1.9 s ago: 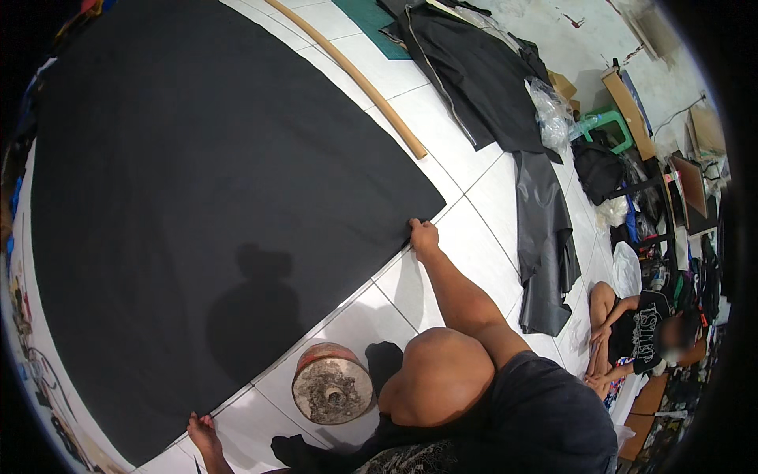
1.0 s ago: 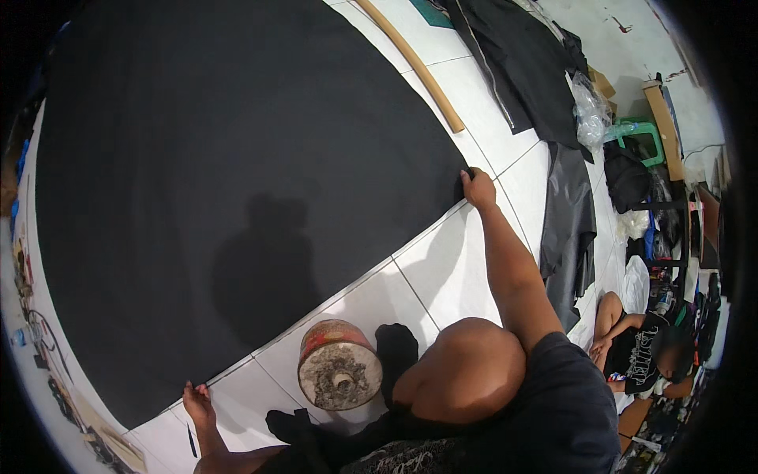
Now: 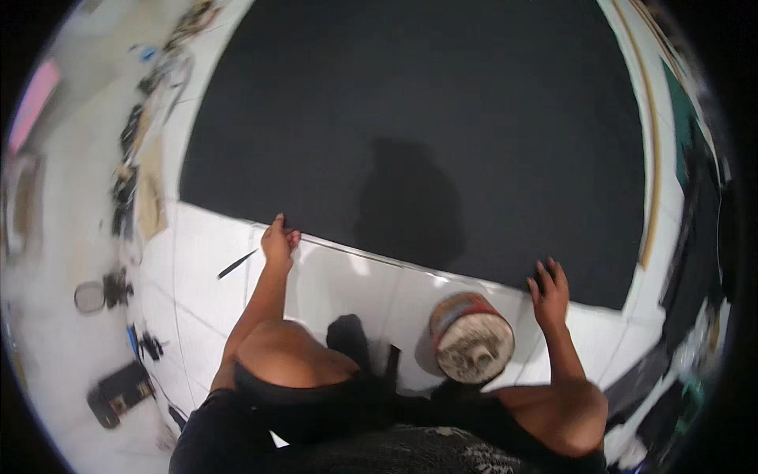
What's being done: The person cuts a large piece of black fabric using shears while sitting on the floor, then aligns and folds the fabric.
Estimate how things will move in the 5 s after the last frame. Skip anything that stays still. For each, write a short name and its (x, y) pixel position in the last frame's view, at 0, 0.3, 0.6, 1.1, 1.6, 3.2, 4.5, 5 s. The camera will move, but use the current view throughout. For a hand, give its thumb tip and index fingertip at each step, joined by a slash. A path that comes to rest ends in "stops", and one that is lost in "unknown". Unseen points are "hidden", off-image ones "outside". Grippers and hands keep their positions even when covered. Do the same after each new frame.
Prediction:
large black fabric: (426, 118) (415, 99) (392, 92) (381, 84) (425, 11) stops
round red can weight: (471, 339) (471, 339) (471, 339) (471, 339) (471, 339) (476, 318) (514, 224) (514, 224)
left hand: (282, 214)/(285, 222) (247, 202)/(252, 210) (261, 203)/(264, 211) (257, 205)/(244, 211) (265, 197)/(242, 192) (318, 237)/(289, 184) (405, 413)/(337, 350) (668, 81)/(626, 84)
right hand: (534, 282)/(542, 264) (537, 281)/(545, 263) (542, 281)/(550, 262) (543, 280)/(551, 260) (543, 281)/(550, 261) (491, 334)/(505, 319) (594, 471)/(595, 461) unknown

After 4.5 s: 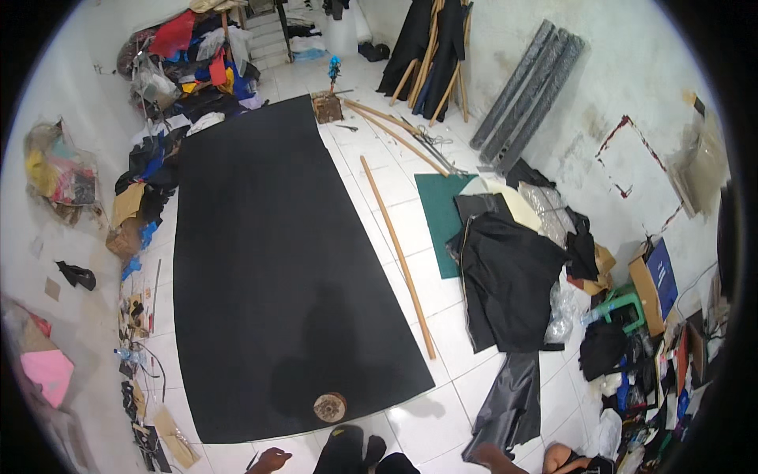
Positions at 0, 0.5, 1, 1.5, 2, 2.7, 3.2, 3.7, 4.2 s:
large black fabric: (272, 273) (272, 273) (272, 273) (272, 273) (272, 273) (272, 273) (283, 148) (284, 161) (288, 164)
left hand: (289, 457)/(280, 456) (310, 373)/(305, 376) (339, 203)/(332, 213) (362, 187)/(361, 195) (335, 110)/(333, 117) (340, 159)/(336, 164) (329, 181)/(320, 180) (327, 176)/(320, 177) (327, 175)/(319, 176)
right hand: (457, 458)/(465, 453) (492, 357)/(496, 359) (480, 270)/(484, 278) (443, 106)/(445, 108) (372, 108)/(375, 111) (315, 133)/(316, 133) (297, 126)/(300, 129) (296, 139)/(301, 143) (304, 137)/(307, 140)

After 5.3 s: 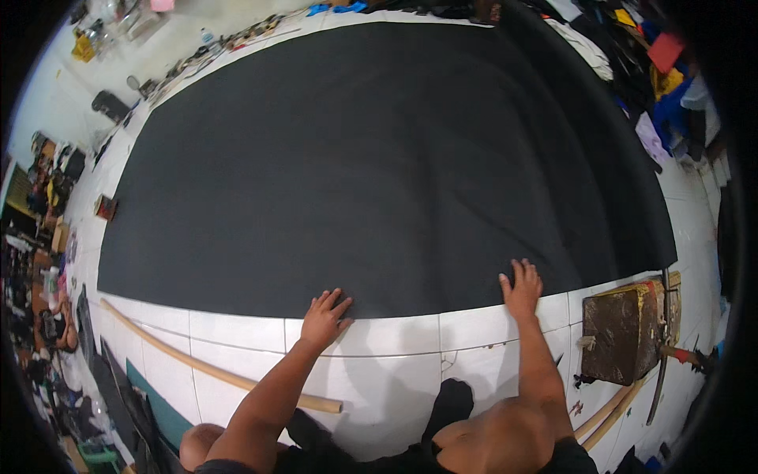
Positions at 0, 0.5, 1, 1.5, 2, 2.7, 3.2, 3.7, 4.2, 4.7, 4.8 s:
long cardboard tube: (207, 370) (197, 369) (228, 294) (307, 214) (463, 131) (229, 298) (246, 361) (253, 362) stops
black-handled shears: (528, 402) (528, 402) (528, 402) (528, 402) (528, 402) (528, 402) (528, 402) (540, 390) (524, 377) (455, 363) (453, 359)
left hand: (351, 322)/(347, 301) (246, 374)/(240, 388) (321, 293)/(315, 304) (308, 289)/(279, 279) (312, 289)/(282, 277) (273, 308)/(270, 314) (266, 356)/(251, 365) (420, 323)/(424, 303) (427, 318)/(434, 302) stops
right hand: (502, 278)/(515, 262) (514, 260)/(527, 254) (391, 326)/(390, 296) (451, 283)/(451, 261) (521, 260)/(526, 255) (370, 337)/(361, 312) (462, 350)/(470, 344) (517, 412)/(523, 415) (485, 416)/(483, 420) (450, 389)/(448, 403) (445, 381)/(443, 394)

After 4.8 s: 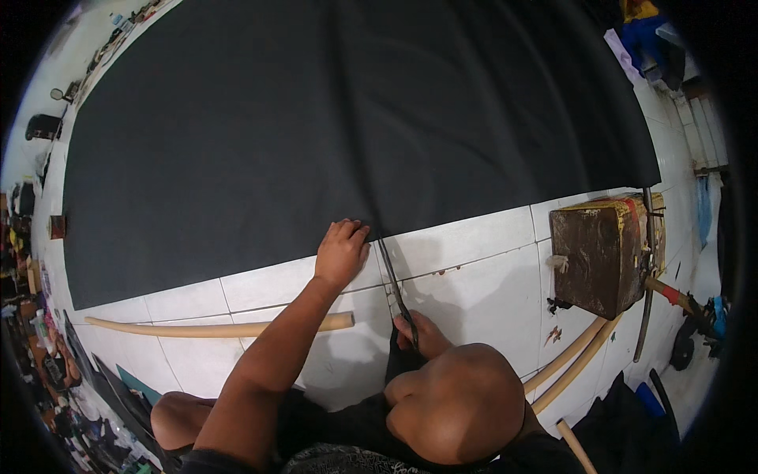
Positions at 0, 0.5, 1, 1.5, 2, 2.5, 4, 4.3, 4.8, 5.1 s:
black-handled shears: (398, 294) (390, 282) (385, 276) (381, 244) (376, 221) (369, 197) (339, 76) (333, 46) (329, 46) (326, 35)
left hand: (365, 245)/(367, 228) (370, 244)/(369, 234) (369, 243)/(367, 240) (370, 245)/(370, 239) (365, 259)/(366, 239) (361, 267)/(364, 240) (364, 279)/(365, 249) (368, 279)/(367, 250) (321, 112)/(305, 97) (323, 116)/(306, 101)
right hand: (398, 317)/(401, 331) (381, 308)/(390, 320) (379, 306)/(388, 317) (376, 273)/(386, 285) (370, 249)/(382, 265) (365, 226)/(377, 247) (334, 102)/(346, 123) (326, 64)/(336, 83) (325, 68)/(335, 87) (323, 63)/(337, 80)

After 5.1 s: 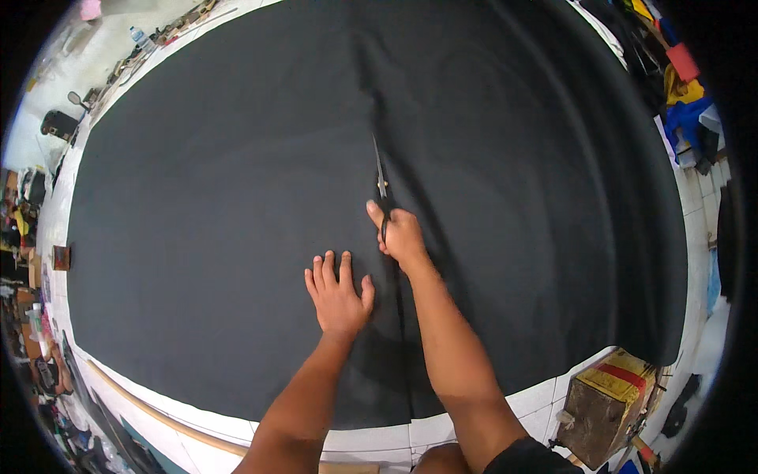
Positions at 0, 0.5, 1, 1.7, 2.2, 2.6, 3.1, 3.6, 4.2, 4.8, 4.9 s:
black-handled shears: (381, 185) (348, 20) (345, 0) outside outside outside outside (419, 51) (459, 14) outside outside
left hand: (364, 278)/(344, 254) (367, 291)/(346, 267) (367, 302)/(346, 279) (333, 93)/(315, 77) (334, 101)/(315, 86) (338, 107)/(318, 92) (341, 113)/(321, 103) (340, 106)/(321, 93) (310, 103)/(302, 94) (270, 412)/(249, 377) (262, 425)/(237, 386)
right hand: (368, 204)/(383, 229) (361, 159)/(377, 185) (352, 95)/(367, 115) (356, 108)/(367, 129) (349, 53)/(360, 67) (346, 26)/(357, 38) (342, 3)/(349, 13) (437, 149)/(464, 139) (440, 190)/(474, 182) (477, 431)/(487, 433) (463, 442)/(474, 442)

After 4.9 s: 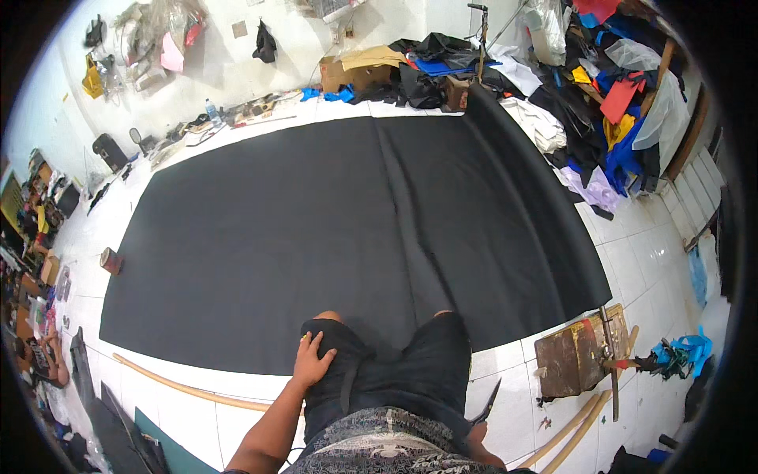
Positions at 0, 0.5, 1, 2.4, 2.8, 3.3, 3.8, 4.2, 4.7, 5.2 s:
large black fabric: (355, 231) (355, 231) (477, 229) (526, 12) (453, 20) outside (183, 26) (124, 65) (93, 88) (70, 120)
black-handled shears: (487, 410) (485, 395) (485, 395) hidden hidden hidden hidden hidden hidden hidden
left hand: (335, 352)/(320, 333) (337, 377)/(328, 356) (363, 444)/(363, 423) (486, 102)/(486, 114) (384, 98)/(385, 105) (329, 73)/(335, 85) (223, 97)/(230, 103) (170, 112)/(177, 116) (127, 135)/(130, 135) (101, 147)/(103, 144)
right hand: (467, 420)/(476, 422) (462, 380)/(471, 373) (468, 328)/(467, 335) (575, 139)/(573, 143) (461, 117)/(466, 126) (316, 229)/(330, 239) (168, 274)/(179, 284) (108, 271)/(113, 280) (77, 243)/(77, 248) (58, 234)/(59, 239)

